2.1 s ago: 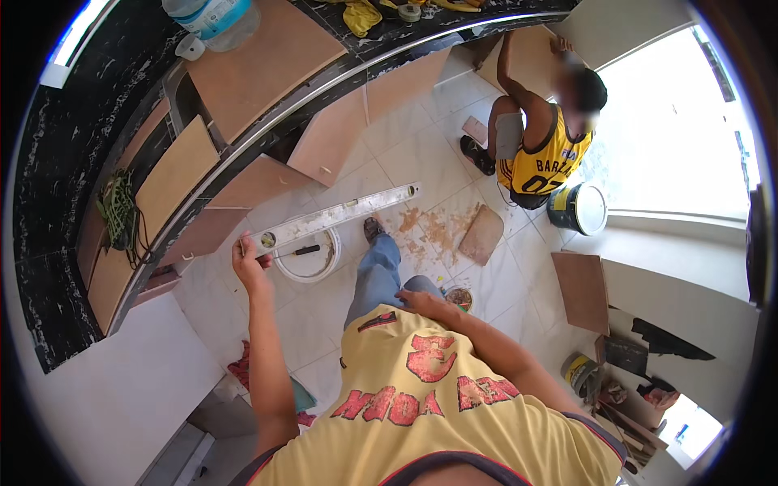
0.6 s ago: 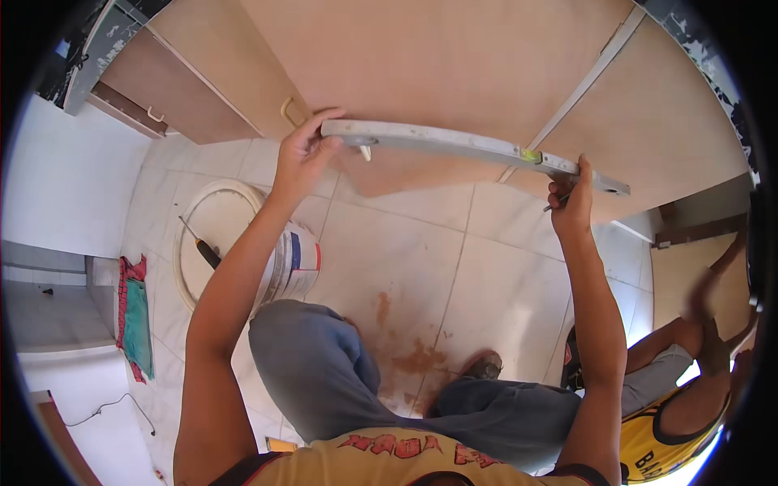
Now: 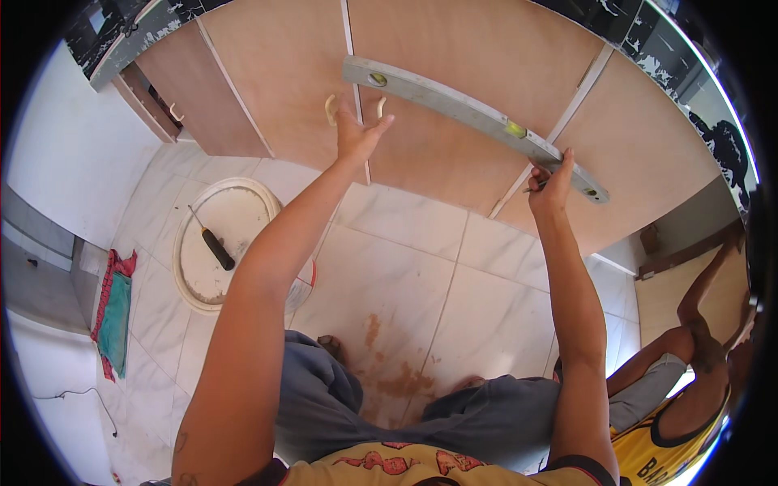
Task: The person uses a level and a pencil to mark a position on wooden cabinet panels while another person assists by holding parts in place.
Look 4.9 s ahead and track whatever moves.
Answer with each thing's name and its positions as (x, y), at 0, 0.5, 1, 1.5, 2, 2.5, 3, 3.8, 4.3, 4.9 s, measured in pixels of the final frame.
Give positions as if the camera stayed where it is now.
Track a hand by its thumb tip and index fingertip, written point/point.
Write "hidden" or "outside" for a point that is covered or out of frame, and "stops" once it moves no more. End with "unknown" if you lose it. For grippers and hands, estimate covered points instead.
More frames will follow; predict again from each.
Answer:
silver spirit level: (501, 128) (529, 131) (554, 142) (571, 137) (569, 154) (559, 165) (559, 175) (560, 170) (573, 175) (570, 176)
dark pencil: (535, 187) (556, 187) (580, 194) (590, 189) (586, 193) (583, 200) (588, 208) (587, 204) (596, 213) (593, 210)
wooden cabinet door with cream handle: (456, 122) (469, 113) (454, 102) (473, 86) (475, 83) (461, 100) stops
wooden cabinet door with cream handle: (289, 83) (289, 83) (289, 83) (289, 83) (289, 83) (289, 83) (300, 86) (294, 85) (307, 94) (302, 103)
left hand: (398, 114)/(350, 94) (411, 113)/(368, 92) (392, 116)/(367, 100) (406, 113)/(375, 95) (402, 111)/(380, 96) (393, 111)/(359, 88) (375, 106)/(336, 90) (378, 99)/(341, 84) (382, 97)/(352, 88) (378, 107)/(343, 94)
right hand: (578, 151)/(555, 154) (595, 149)/(573, 152) (614, 156)/(598, 161) (625, 152)/(605, 157) (622, 154)/(601, 162) (619, 164)/(601, 173) (622, 169)/(603, 181) (623, 168)/(606, 180) (631, 175)/(615, 186) (629, 174)/(613, 185)

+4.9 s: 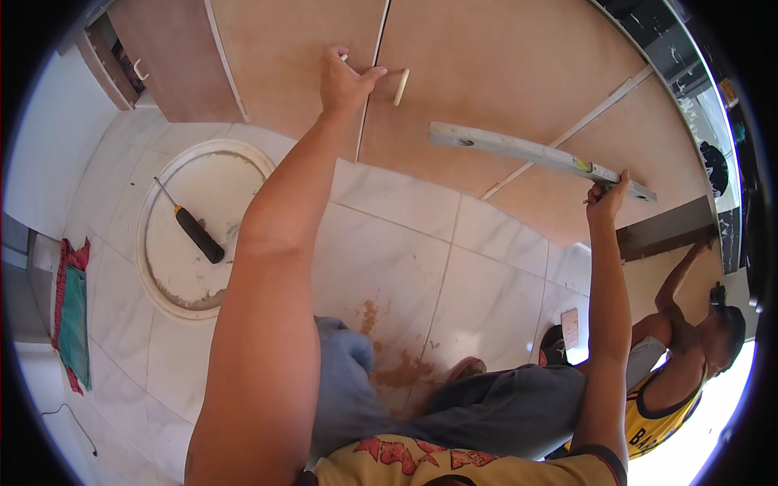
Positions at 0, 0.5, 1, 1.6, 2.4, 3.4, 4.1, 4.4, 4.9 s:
silver spirit level: (571, 165) (575, 151) (539, 118) (532, 114) (524, 109) (485, 124) (532, 168) (581, 158) (594, 132)
dark pencil: (591, 199) (588, 197) (559, 171) (548, 166) (555, 170) (535, 235) (554, 197) (582, 188) (588, 164)
wooden cabinet door with cream handle: (298, 55) (304, 49) (295, 43) (301, 17) (301, 17) (301, 17) (280, 50) (288, 30) (296, 37)
left hand: (386, 70)/(344, 51) (382, 60)/(353, 43) (384, 65)/(355, 46) (420, 63)/(383, 42) (407, 57)/(390, 43) (449, 85)/(447, 75) (376, 7)/outside (391, 25)/(360, 1) (393, 37)/(372, 40)
right hand: (628, 172)/(612, 179) (625, 167)/(608, 171) (602, 142)/(584, 143) (591, 135)/(566, 140) (576, 137)/(563, 139) (513, 205)/(502, 198) (552, 165)/(544, 168) (612, 156)/(597, 155) (624, 141)/(612, 138)

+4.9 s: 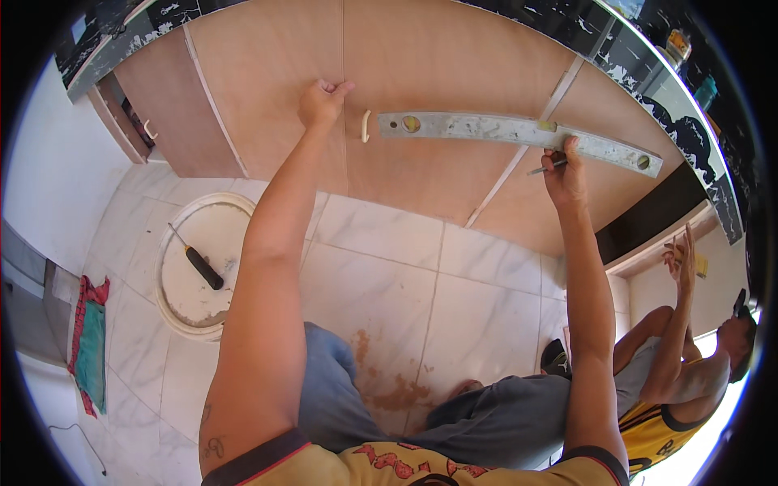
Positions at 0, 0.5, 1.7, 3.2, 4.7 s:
silver spirit level: (545, 135) (508, 115) (486, 134) (503, 139) (506, 139)
dark pencil: (545, 168) (511, 148) (498, 176) (509, 180) (502, 180)
left hand: (350, 88)/(333, 93) (340, 105)/(324, 89) (333, 119)/(306, 109) (340, 112)/(317, 104) (327, 116)/(303, 110)
right hand: (575, 135)/(564, 136) (535, 116)/(527, 118) (514, 125)/(496, 136) (528, 129)/(517, 134) (533, 131)/(517, 140)

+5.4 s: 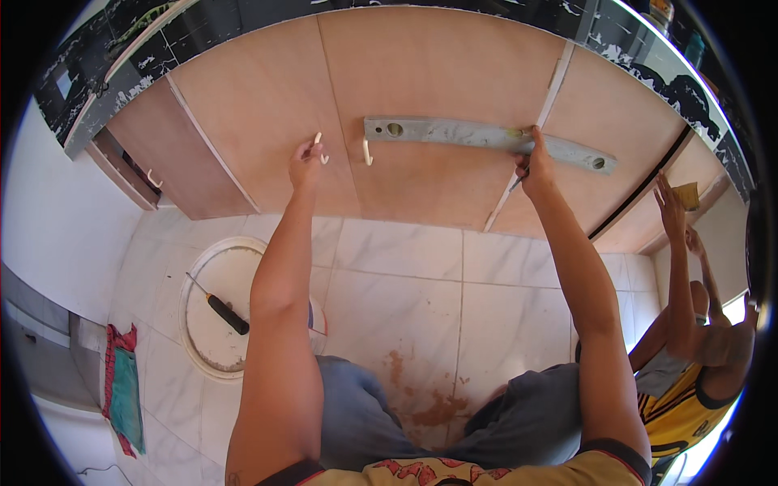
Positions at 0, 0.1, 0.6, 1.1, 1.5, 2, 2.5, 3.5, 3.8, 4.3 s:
silver spirit level: (508, 141) (516, 139) (497, 134) (484, 133) (481, 134) (448, 126) (452, 132) (453, 130) (456, 125) (468, 127)
dark pencil: (519, 180) (522, 180) (505, 174) (508, 182) (552, 191) (526, 184) (544, 198) (560, 200) (562, 207) (562, 215)
left hand: (318, 144)/(311, 144) (317, 142)/(303, 145) (373, 136)/(341, 129) (384, 133)/(345, 129) (385, 132)/(348, 129) (370, 125)/(335, 126) (369, 132)/(322, 117) (319, 124)/(309, 111) (316, 120)/(307, 108) (317, 120)/(306, 116)
right hand: (538, 126)/(524, 136) (538, 126)/(523, 137) (526, 122)/(507, 138) (513, 122)/(499, 139) (564, 138)/(551, 151) (533, 128)/(524, 139) (547, 140)/(540, 154) (554, 156)/(553, 165) (551, 167)/(552, 169) (550, 177)/(547, 179)

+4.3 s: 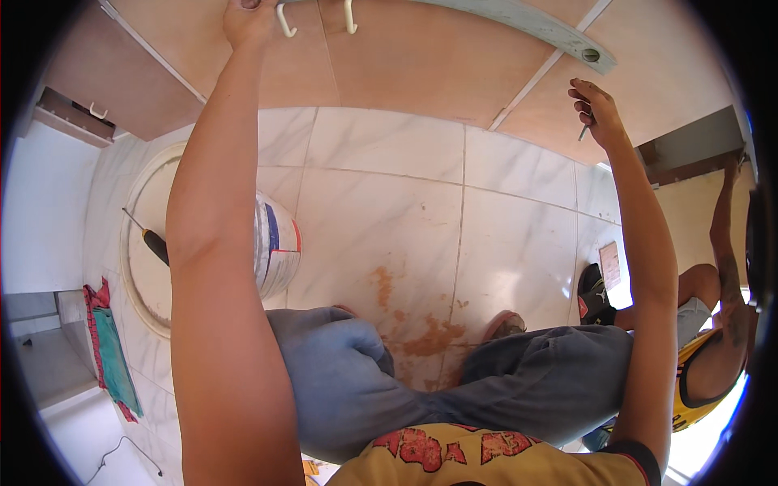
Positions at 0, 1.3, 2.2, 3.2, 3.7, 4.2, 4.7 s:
silver spirit level: (477, 4) outside outside (449, 48) (444, 50) (441, 50) (438, 53)
dark pencil: (585, 128) (598, 110) (612, 94) (581, 115) (571, 126) stops
left hand: outside outside outside (278, 39)/(283, 39) (285, 40)/(285, 35) (286, 39)/(284, 35) (285, 42)/(288, 45)
right hand: (577, 81)/(571, 83) (607, 69)/(603, 69) (626, 52)/(621, 53) (586, 79)/(579, 83) (573, 88)/(563, 92) stops

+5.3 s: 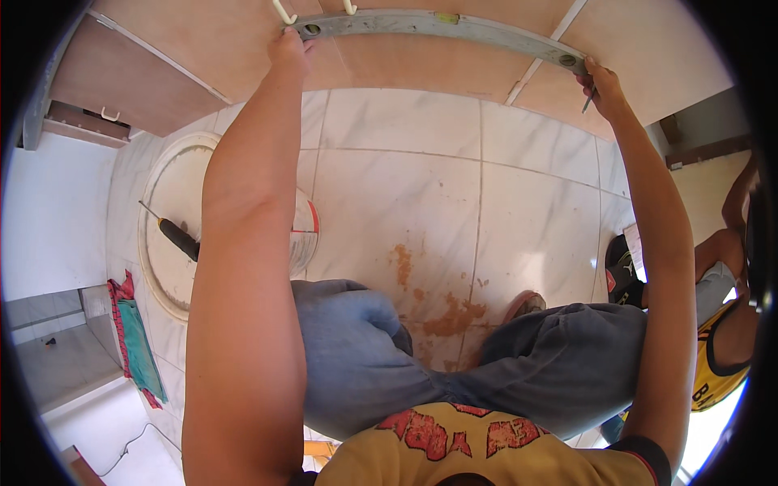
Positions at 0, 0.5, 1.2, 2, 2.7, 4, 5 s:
dark pencil: (590, 98) (590, 102) (592, 103) (593, 104) (605, 129) (559, 121) (587, 87)
left hand: (291, 26)/(294, 28) (289, 25)/(301, 33) (287, 24)/(298, 33) (326, 19)/(327, 26) (392, 16)/(381, 19) (399, 16)/(376, 19) (351, 18)/(356, 25)
right hand: (586, 55)/(579, 66) (587, 58)/(579, 66) (587, 57)/(582, 66) (586, 56)/(579, 63) (591, 86)/(588, 85) (555, 116)/(553, 121) (582, 47)/(579, 60)

